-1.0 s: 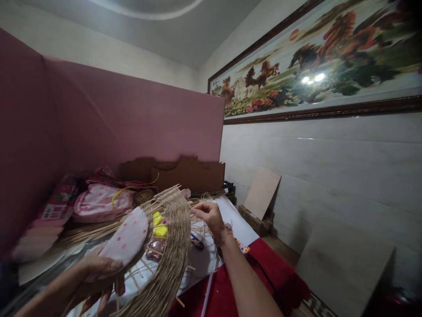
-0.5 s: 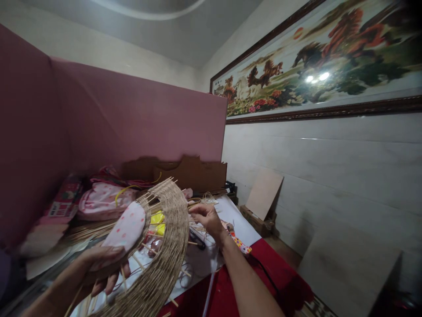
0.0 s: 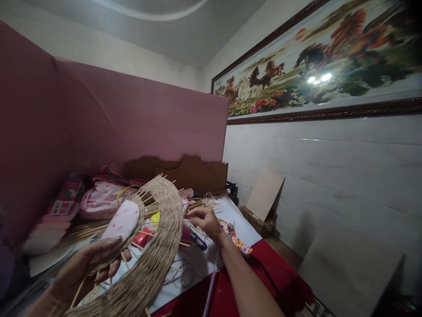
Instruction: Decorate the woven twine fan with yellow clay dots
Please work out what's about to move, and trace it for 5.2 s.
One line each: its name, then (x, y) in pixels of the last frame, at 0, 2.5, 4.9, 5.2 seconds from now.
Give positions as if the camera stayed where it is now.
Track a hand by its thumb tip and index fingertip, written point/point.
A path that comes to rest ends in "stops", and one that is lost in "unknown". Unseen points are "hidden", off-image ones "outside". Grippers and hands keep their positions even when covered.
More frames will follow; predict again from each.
right hand: (188, 218)/(185, 217) (179, 230)/(173, 232) (183, 234)/(169, 226) (178, 233)/(170, 230)

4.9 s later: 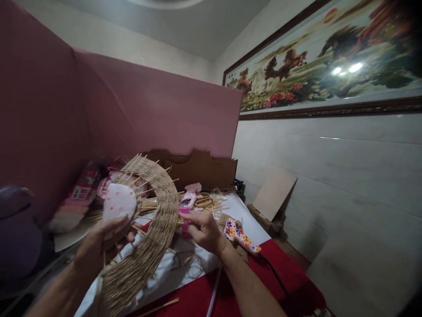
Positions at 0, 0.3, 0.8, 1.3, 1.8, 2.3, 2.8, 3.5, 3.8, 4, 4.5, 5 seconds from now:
woven twine fan with polka-dot center: (143, 218) (143, 218) (143, 220) (142, 223) (134, 217) (128, 212) (126, 210) (128, 215) (127, 214) (124, 213) (119, 211) (116, 208)
left hand: (131, 219)/(133, 226) (131, 221)/(136, 225) (131, 221)/(134, 218) (130, 221)/(135, 217) (123, 219)/(128, 213) (123, 218)/(124, 212) (122, 218)/(122, 215) (118, 217)/(124, 213) (117, 218)/(124, 213) (115, 218)/(120, 212) (114, 217)/(118, 212) (113, 216)/(116, 213)
right hand: (191, 226)/(178, 217) (186, 224)/(178, 221) (182, 226)/(179, 228) (180, 229)/(176, 231) (177, 232)/(173, 232) (173, 238)/(169, 241) (171, 242)/(166, 246) (171, 245)/(168, 252) (171, 246)/(169, 255) (170, 251)/(165, 257) (167, 252)/(162, 256) (166, 253)/(162, 255)

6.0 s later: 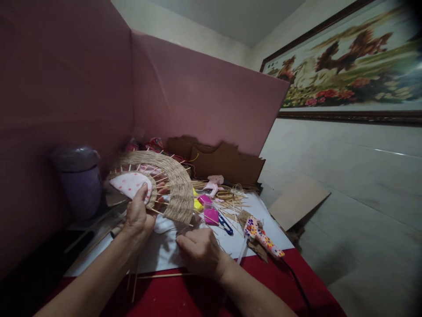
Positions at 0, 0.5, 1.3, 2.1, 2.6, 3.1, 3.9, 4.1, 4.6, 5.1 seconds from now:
woven twine fan with polka-dot center: (156, 183) (157, 182) (170, 188) (174, 193) (174, 194) (181, 192) stops
left hand: (150, 186)/(155, 181) (149, 184)/(153, 181) (160, 187)/(165, 184) (169, 207)/(172, 193) (167, 207)/(171, 195) (190, 214)/(193, 212) (191, 222)/(193, 214) stops
right hand: (182, 243)/(184, 250) (191, 228)/(194, 240) (199, 218)/(199, 224) (191, 228)/(189, 232) (184, 236)/(184, 245) (191, 225)/(192, 230) (198, 221)/(198, 228) stops

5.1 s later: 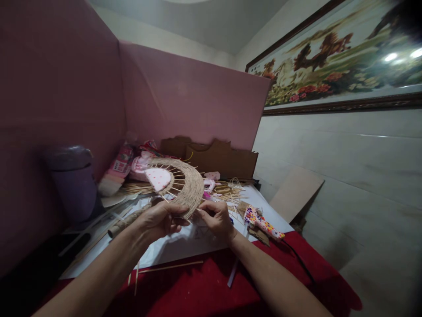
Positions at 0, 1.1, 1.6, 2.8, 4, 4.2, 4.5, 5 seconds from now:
right hand: (197, 210)/(197, 217) (200, 206)/(200, 213) (200, 206)/(200, 214) (203, 217)/(205, 224) (202, 209)/(204, 216) (202, 207)/(204, 213) stops

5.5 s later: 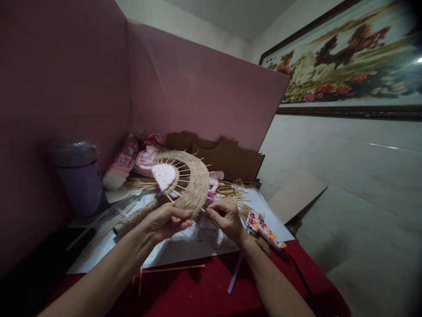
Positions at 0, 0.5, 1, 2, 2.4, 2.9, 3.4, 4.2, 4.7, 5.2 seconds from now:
left hand: (192, 216)/(195, 204) (191, 206)/(195, 201) (188, 206)/(193, 200) (190, 204)/(195, 200) (189, 203)/(193, 199) (189, 205)/(191, 201) (189, 203)/(190, 201) (189, 201)/(191, 198) (188, 201)/(191, 197) (191, 204)/(194, 199)
right hand: (207, 210)/(206, 216) (206, 210)/(206, 216) (206, 211)/(202, 209) (207, 214)/(202, 207) (207, 226)/(192, 219) (203, 227)/(186, 217) (195, 227)/(196, 225) (202, 223)/(196, 207) (201, 223)/(193, 205) (220, 199)/(215, 197)

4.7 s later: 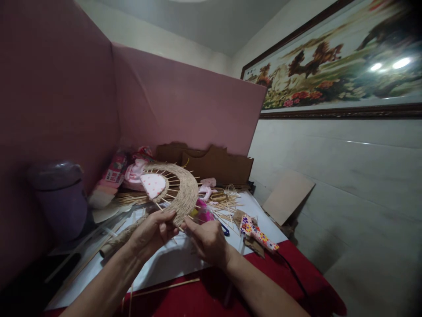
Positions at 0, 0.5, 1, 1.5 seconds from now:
woven twine fan with polka-dot center: (171, 188) (175, 186) (180, 175) (188, 182)
left hand: (179, 213)/(182, 209) (182, 216)/(185, 210) (183, 219)/(190, 214) (189, 228)/(195, 222)
right hand: (193, 235)/(183, 217) (210, 208)/(206, 206) (215, 198)/(207, 213) (210, 202)/(210, 213)

